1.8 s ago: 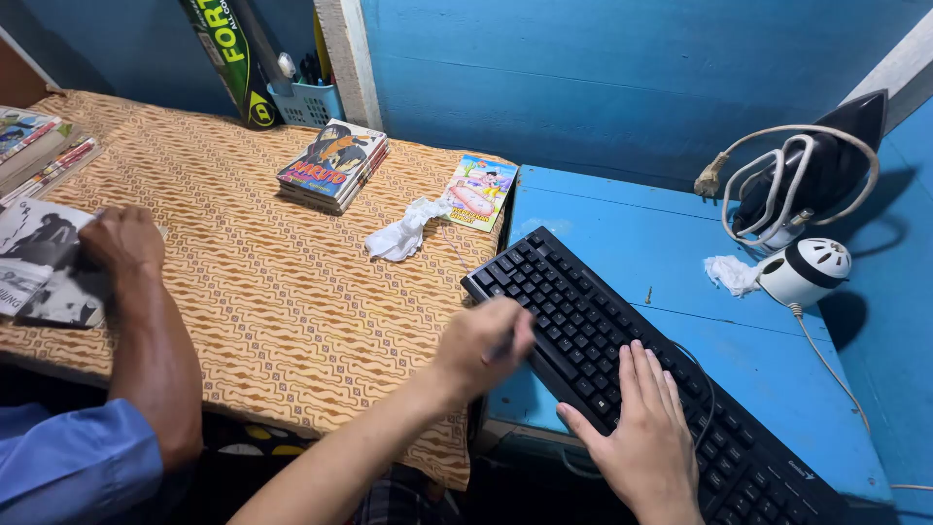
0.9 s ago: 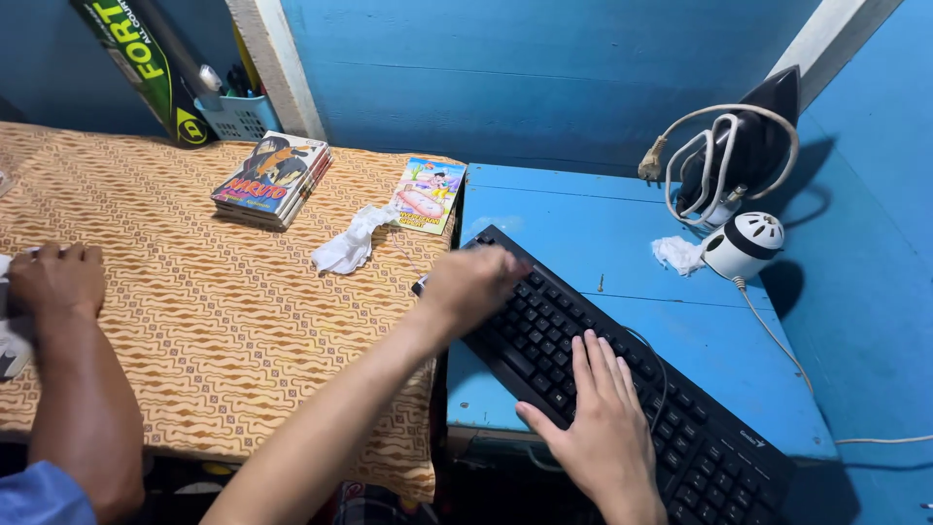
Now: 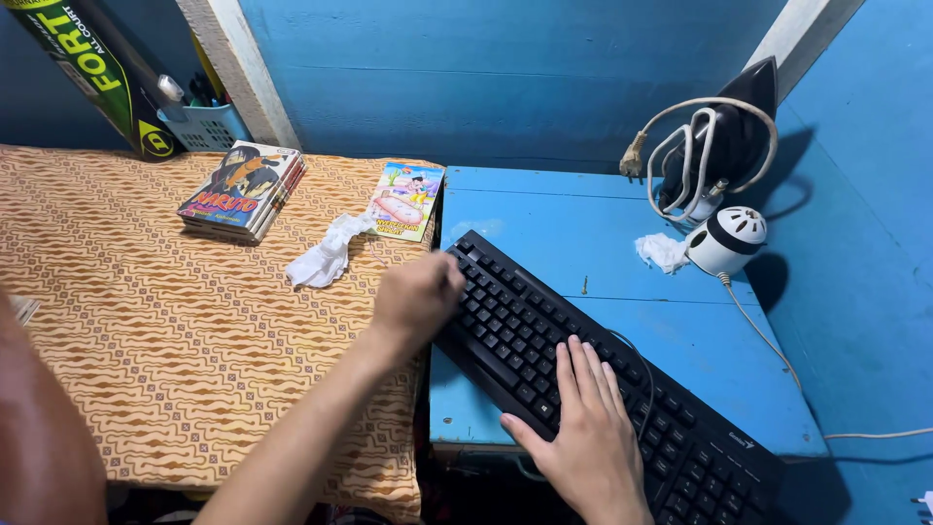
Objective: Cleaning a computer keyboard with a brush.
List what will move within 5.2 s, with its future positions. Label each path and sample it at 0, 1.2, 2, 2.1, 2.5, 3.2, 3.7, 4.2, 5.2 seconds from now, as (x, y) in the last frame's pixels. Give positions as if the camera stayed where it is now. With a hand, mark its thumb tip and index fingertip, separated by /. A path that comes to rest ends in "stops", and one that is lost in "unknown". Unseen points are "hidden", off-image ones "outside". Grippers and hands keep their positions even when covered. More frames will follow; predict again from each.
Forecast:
dark-handled cleaning brush: (453, 277) (562, 304) (586, 429) (574, 392) (515, 325) (513, 323) (512, 323) (513, 323) (504, 305)
black computer keyboard: (590, 382) (586, 381) (573, 371) (573, 370) (565, 376) stops
left hand: (457, 265)/(453, 272) (585, 311)/(564, 322) (616, 404)/(595, 392) (606, 385)/(581, 378) (555, 321)/(538, 325) (555, 320)/(540, 323) (554, 318)/(540, 324) (556, 320)/(540, 324) (512, 279)/(493, 286)
right hand: (506, 417)/(567, 335) (526, 422)/(612, 349) (636, 428)/(655, 366) (639, 428)/(657, 372) stops

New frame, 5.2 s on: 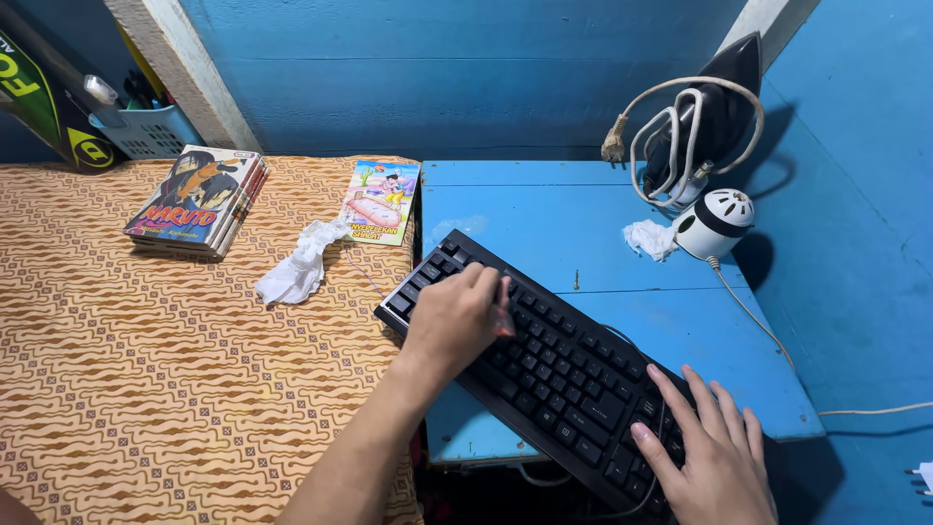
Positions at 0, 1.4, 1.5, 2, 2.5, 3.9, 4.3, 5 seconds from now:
dark-handled cleaning brush: (500, 311) (553, 374) (553, 373) (551, 370) (481, 288) (453, 255) (539, 299) (543, 320)
left hand: (506, 282)/(487, 291) (574, 348)/(545, 357) (574, 348)/(545, 359) (572, 346)/(545, 355) (497, 277)/(476, 283) (478, 257)/(462, 264) (534, 295)/(517, 289) (539, 296)/(516, 294)

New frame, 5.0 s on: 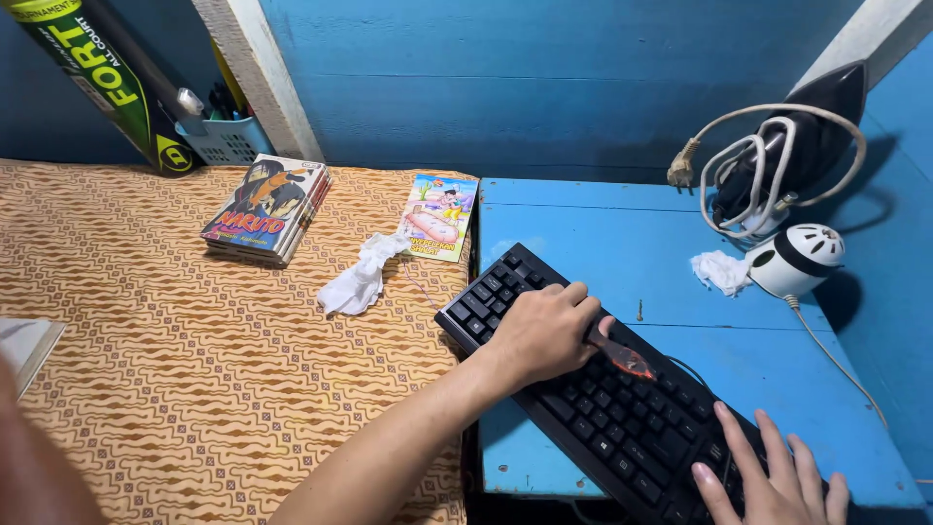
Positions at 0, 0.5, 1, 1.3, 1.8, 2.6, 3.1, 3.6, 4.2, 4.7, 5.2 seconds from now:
dark-handled cleaning brush: (612, 350) (558, 313) (523, 275) (687, 419) (553, 264) (622, 334) (556, 263) (577, 299) (626, 403) (603, 377) (605, 365)
black computer keyboard: (631, 408) (641, 413) (623, 413) (624, 394) (628, 398) (632, 400) (632, 401) (629, 400) (643, 391) stops
left hand: (610, 325)/(584, 321) (600, 351)/(593, 331) (515, 276)/(511, 264) (676, 452)/(661, 420) (529, 281)/(529, 266) (570, 325)/(568, 313) (557, 286)/(544, 277) (636, 332)/(615, 318) (661, 439)/(667, 421) (631, 405)/(645, 392) (642, 410)/(640, 395)
right hand: (701, 471)/(723, 412) (711, 478)/(734, 417) (703, 479)/(724, 411) (704, 470)/(729, 404) (702, 469)/(721, 404) (706, 468)/(730, 402) (705, 465)/(727, 400) (703, 463)/(730, 402) (696, 454)/(733, 399) stops

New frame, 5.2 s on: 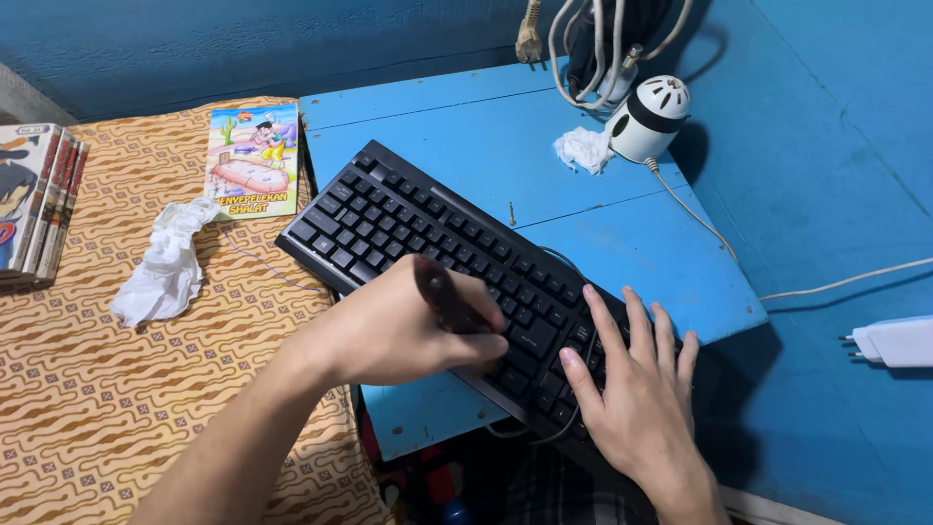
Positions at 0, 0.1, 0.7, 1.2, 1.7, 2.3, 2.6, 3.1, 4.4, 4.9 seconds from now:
dark-handled cleaning brush: (449, 303) (451, 298) (476, 311) (492, 320) (497, 314) (473, 271) (448, 254) (408, 222) (315, 198) (427, 263)
left hand: (493, 342)/(494, 323) (504, 342)/(494, 326) (510, 337)/(498, 330) (534, 341)/(520, 335) (533, 337)/(517, 332) (497, 284)/(479, 286) (476, 261)/(461, 276) (436, 235)/(421, 259) (377, 215)/(372, 207) (473, 289)/(465, 279)

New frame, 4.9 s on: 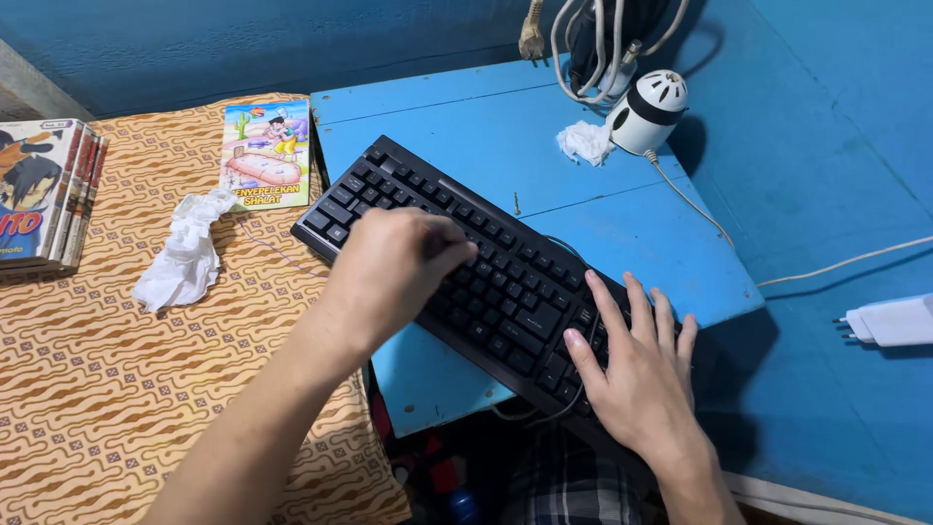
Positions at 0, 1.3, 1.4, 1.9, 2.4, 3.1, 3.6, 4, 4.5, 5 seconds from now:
dark-handled cleaning brush: (433, 241) (427, 242) (419, 232) (422, 230) (414, 226) (375, 201) (383, 203) (365, 200) (362, 192) (404, 191)
left hand: (478, 265)/(470, 256) (482, 252)/(475, 245) (483, 252)/(476, 243) (477, 240)/(467, 236) (471, 219)/(458, 226) (421, 192)/(413, 194) (417, 193)/(401, 211) (403, 189)/(396, 207) (404, 185)/(393, 207) (425, 191)/(399, 210)

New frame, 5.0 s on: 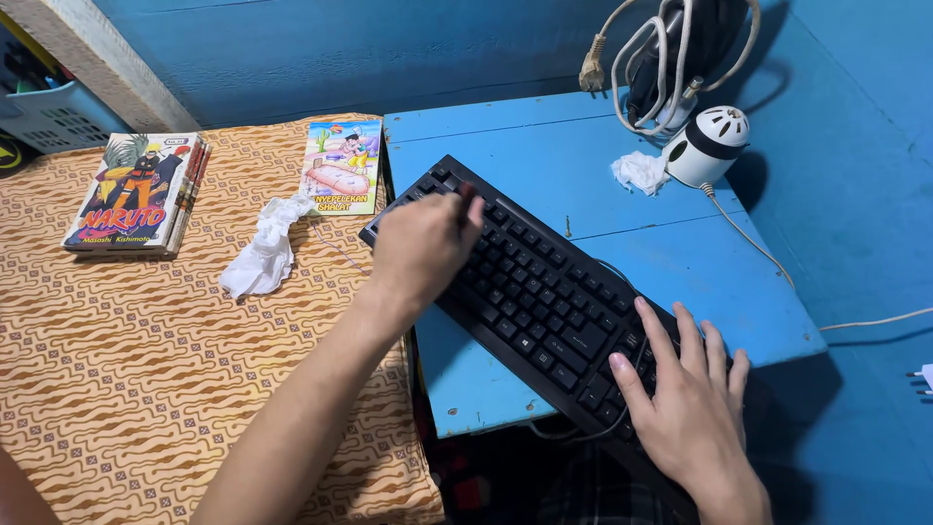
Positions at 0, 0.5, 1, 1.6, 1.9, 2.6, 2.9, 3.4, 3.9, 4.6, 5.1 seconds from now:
dark-handled cleaning brush: (464, 206) (432, 191) (446, 198) (413, 190) (494, 235) (413, 173) (609, 324) (439, 170) (557, 396) (465, 374) (369, 285)
left hand: (483, 207)/(456, 224) (470, 206)/(437, 227) (475, 202)/(445, 220) (456, 198)/(426, 229) (530, 252)/(496, 278) (430, 175)/(403, 183) (613, 315)/(583, 312) (467, 171)/(449, 182) (584, 373)/(550, 377) (510, 351)/(494, 351) (410, 270)/(395, 257)
right hand: (619, 360)/(644, 303) (617, 359)/(642, 303) (617, 358)/(643, 301) (618, 357)/(643, 301) (623, 359)/(649, 302) (617, 357)/(643, 300) (613, 359)/(644, 297) (614, 359)/(637, 299) (607, 362)/(633, 302) (595, 370)/(630, 294) (594, 384)/(599, 311)

